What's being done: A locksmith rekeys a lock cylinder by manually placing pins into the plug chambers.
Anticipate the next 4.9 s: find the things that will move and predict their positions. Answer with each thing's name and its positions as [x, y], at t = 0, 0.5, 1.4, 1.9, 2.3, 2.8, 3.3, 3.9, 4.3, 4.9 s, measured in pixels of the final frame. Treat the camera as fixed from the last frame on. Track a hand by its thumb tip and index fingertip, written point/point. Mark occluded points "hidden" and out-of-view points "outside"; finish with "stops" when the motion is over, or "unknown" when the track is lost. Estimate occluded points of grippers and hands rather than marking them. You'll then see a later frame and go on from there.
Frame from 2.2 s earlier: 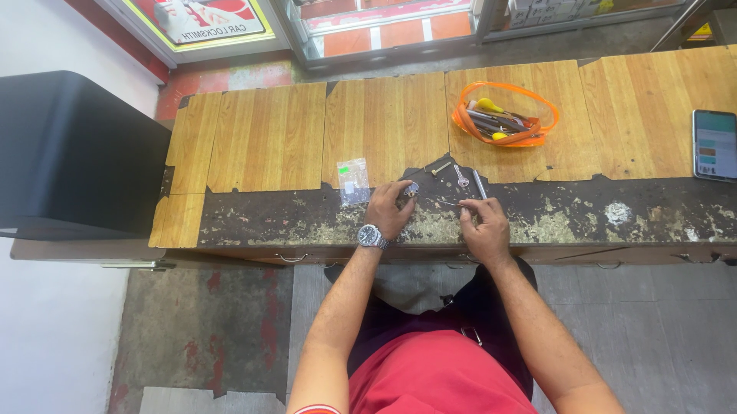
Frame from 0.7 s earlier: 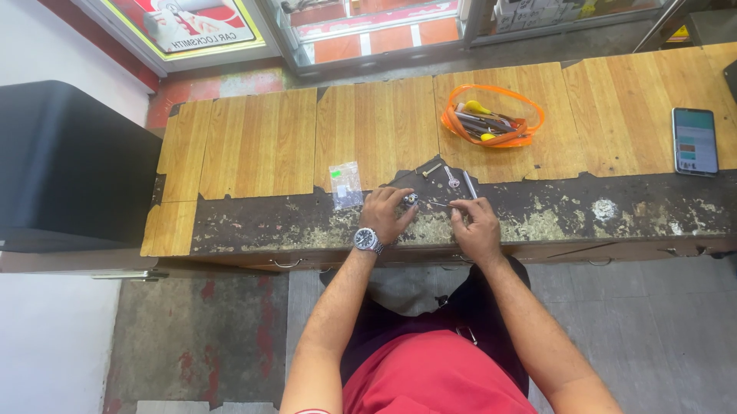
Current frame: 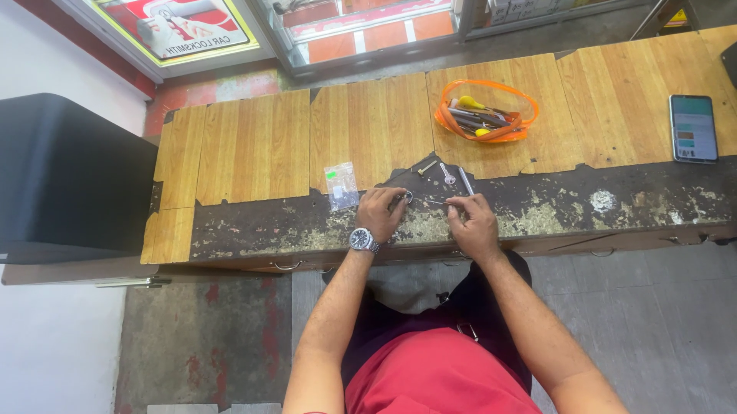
left hand: [405, 200]/[406, 191] [407, 205]/[403, 188] [406, 202]/[404, 188] [406, 203]/[404, 188] [406, 202]/[401, 187] [403, 203]/[403, 188] [402, 203]/[403, 188] [411, 207]/[395, 177] [412, 206]/[404, 198] [409, 203]/[399, 185]

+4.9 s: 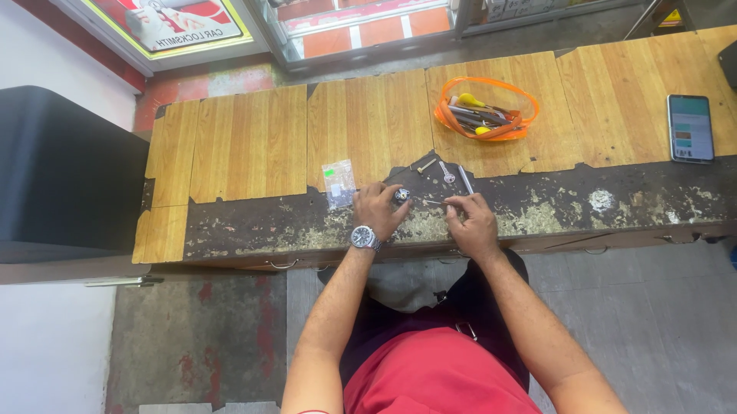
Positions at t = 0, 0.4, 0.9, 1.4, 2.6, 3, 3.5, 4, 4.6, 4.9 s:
right hand: [451, 207]/[447, 201] [451, 207]/[447, 202] [451, 208]/[448, 202] [451, 207]/[447, 202] [451, 207]/[446, 202] [450, 208]/[447, 202] [449, 207]/[445, 201] [459, 208]/[457, 203] [445, 191]/[445, 184] [417, 178]/[418, 169]

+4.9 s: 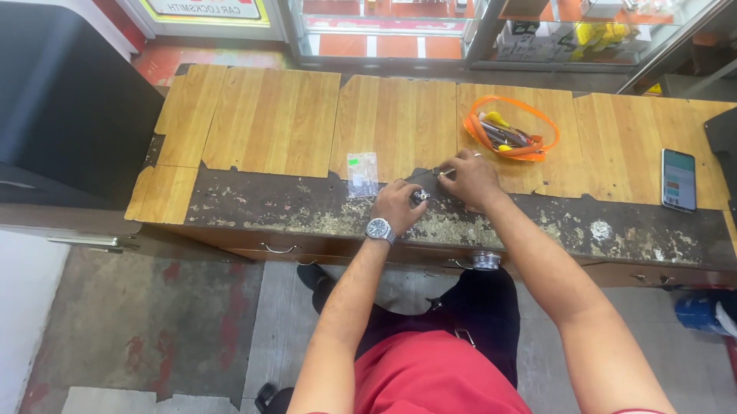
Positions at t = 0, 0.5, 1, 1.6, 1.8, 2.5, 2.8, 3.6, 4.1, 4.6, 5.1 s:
left hand: [426, 202]/[421, 190] [427, 201]/[420, 189] [427, 201]/[420, 189] [425, 220]/[426, 215] [432, 251]/[439, 257] [425, 246]/[427, 253] [426, 226]/[424, 221] [422, 204]/[419, 190] stops
right hand: [440, 180]/[441, 172] [434, 177]/[437, 174] [432, 178]/[437, 174] [443, 229]/[441, 231] [432, 254]/[433, 255] [431, 251]/[431, 246] [437, 228]/[435, 227] [432, 196]/[428, 191] [431, 196]/[430, 191] [427, 199]/[426, 194] [426, 200]/[426, 194]

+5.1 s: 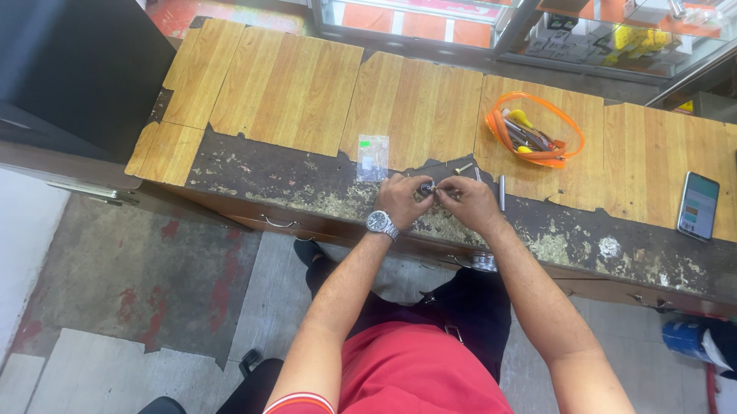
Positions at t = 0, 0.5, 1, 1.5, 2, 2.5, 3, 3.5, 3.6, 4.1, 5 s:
right hand: [437, 193]/[438, 187] [437, 193]/[438, 188] [437, 194]/[438, 188] [437, 194]/[437, 188] [436, 195]/[437, 189] [442, 193]/[440, 181] [467, 166]/[464, 162] [445, 160]/[453, 163] [443, 162]/[451, 163] [445, 155]/[447, 158] [442, 188]/[440, 188]

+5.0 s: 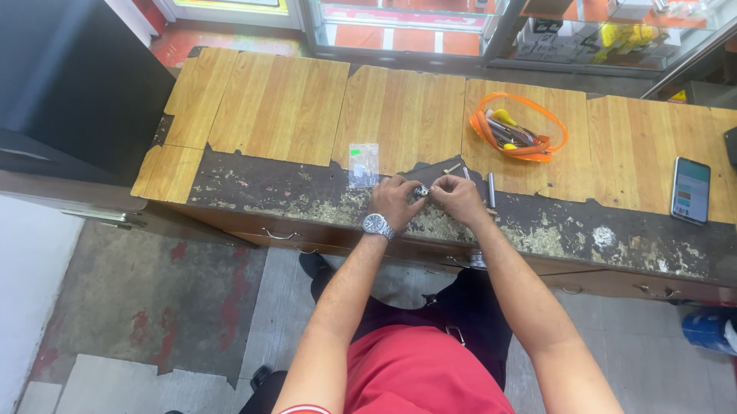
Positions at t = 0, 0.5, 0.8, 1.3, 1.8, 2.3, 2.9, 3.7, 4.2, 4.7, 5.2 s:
brass lock plug: [453, 168] [453, 168] [453, 168] [453, 168] [453, 168] [453, 168] [453, 168] [453, 168] [452, 171] [450, 171] [449, 186]
right hand: [432, 189]/[431, 190] [432, 188]/[431, 192] [427, 195]/[426, 195] [430, 197]/[427, 191] [427, 195]/[426, 192] [428, 194]/[428, 191] [427, 197]/[425, 191] [459, 176]/[454, 165] [454, 179]/[449, 172] [450, 176]/[446, 170] [453, 189]/[446, 187]

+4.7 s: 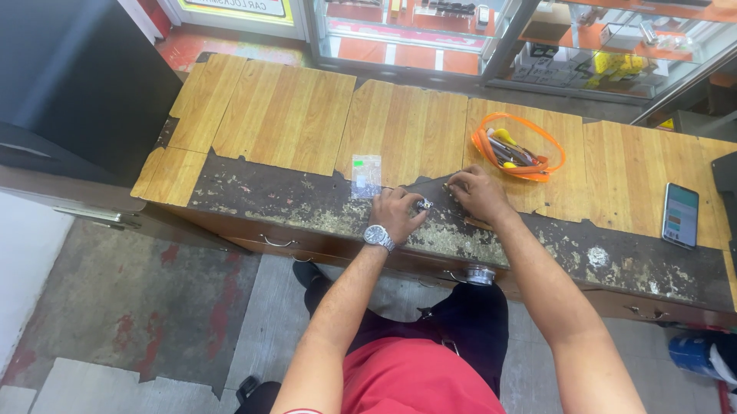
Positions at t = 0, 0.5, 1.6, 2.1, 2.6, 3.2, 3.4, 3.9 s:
brass lock plug: [451, 185] [451, 199] [461, 246] [455, 250] [449, 248] [450, 245] [451, 245] [454, 250]
left hand: [425, 212]/[420, 200] [429, 215]/[420, 191] [466, 246]/[466, 237] [463, 248]/[458, 239] [457, 249]/[449, 240] [456, 252]/[448, 238] [453, 247]/[450, 238] [456, 253]/[455, 242]
right hand: [451, 190]/[448, 184] [455, 202]/[449, 200] [458, 246]/[452, 242] [452, 245]/[448, 244] [450, 247]/[443, 247] stops

